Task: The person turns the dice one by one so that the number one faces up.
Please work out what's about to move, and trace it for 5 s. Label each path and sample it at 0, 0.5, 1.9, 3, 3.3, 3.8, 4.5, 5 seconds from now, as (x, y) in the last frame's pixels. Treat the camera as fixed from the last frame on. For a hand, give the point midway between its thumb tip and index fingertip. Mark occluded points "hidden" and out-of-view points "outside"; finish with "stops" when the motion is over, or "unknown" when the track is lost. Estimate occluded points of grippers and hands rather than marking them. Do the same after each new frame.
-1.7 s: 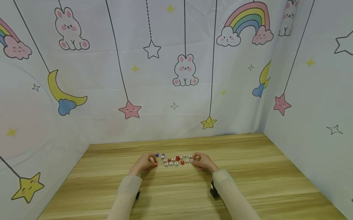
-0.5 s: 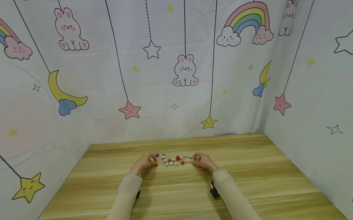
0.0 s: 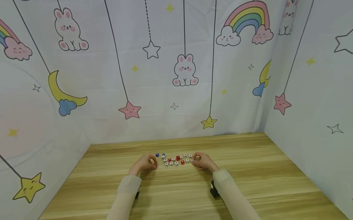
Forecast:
white die: (163, 156) (163, 156) (163, 156) (163, 157) (162, 157) (155, 162) stops
left hand: (154, 164) (153, 165) (155, 163) (160, 155) (159, 155) (153, 160) stops

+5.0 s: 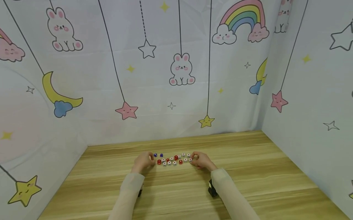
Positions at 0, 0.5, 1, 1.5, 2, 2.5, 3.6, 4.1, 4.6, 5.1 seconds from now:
large blue die: (155, 155) (155, 155) (155, 155) (155, 155) (155, 155) (155, 155) hidden hidden (153, 155) (149, 160)
small blue die: (162, 155) (162, 155) (162, 155) (162, 155) (162, 155) (159, 157) (155, 161) stops
left hand: (151, 161) (151, 162) (154, 166) (154, 163) (155, 153) (156, 156) (152, 161) (150, 159) (150, 154) (147, 161)

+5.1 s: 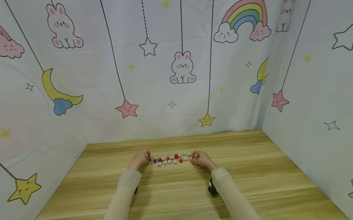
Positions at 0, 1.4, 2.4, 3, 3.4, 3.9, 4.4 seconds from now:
large blue die: (149, 159) (151, 164) (152, 165) (152, 165) (155, 165) (158, 164) (162, 163)
left hand: (147, 159) (149, 162) (151, 163) (151, 165) (152, 164) (156, 164) (159, 163)

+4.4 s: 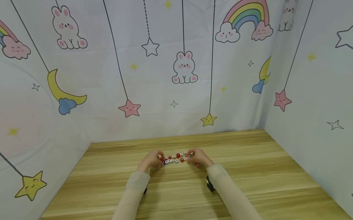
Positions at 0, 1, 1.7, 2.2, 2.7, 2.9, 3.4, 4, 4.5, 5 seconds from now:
left hand: (161, 162) (163, 158) (172, 158) (173, 160) (173, 158) (166, 152) (155, 156) (159, 160) (161, 158) (164, 156)
right hand: (183, 158) (179, 157) (176, 156) (177, 160) (177, 158) (182, 150) (189, 151) (185, 152) (183, 152) (180, 152)

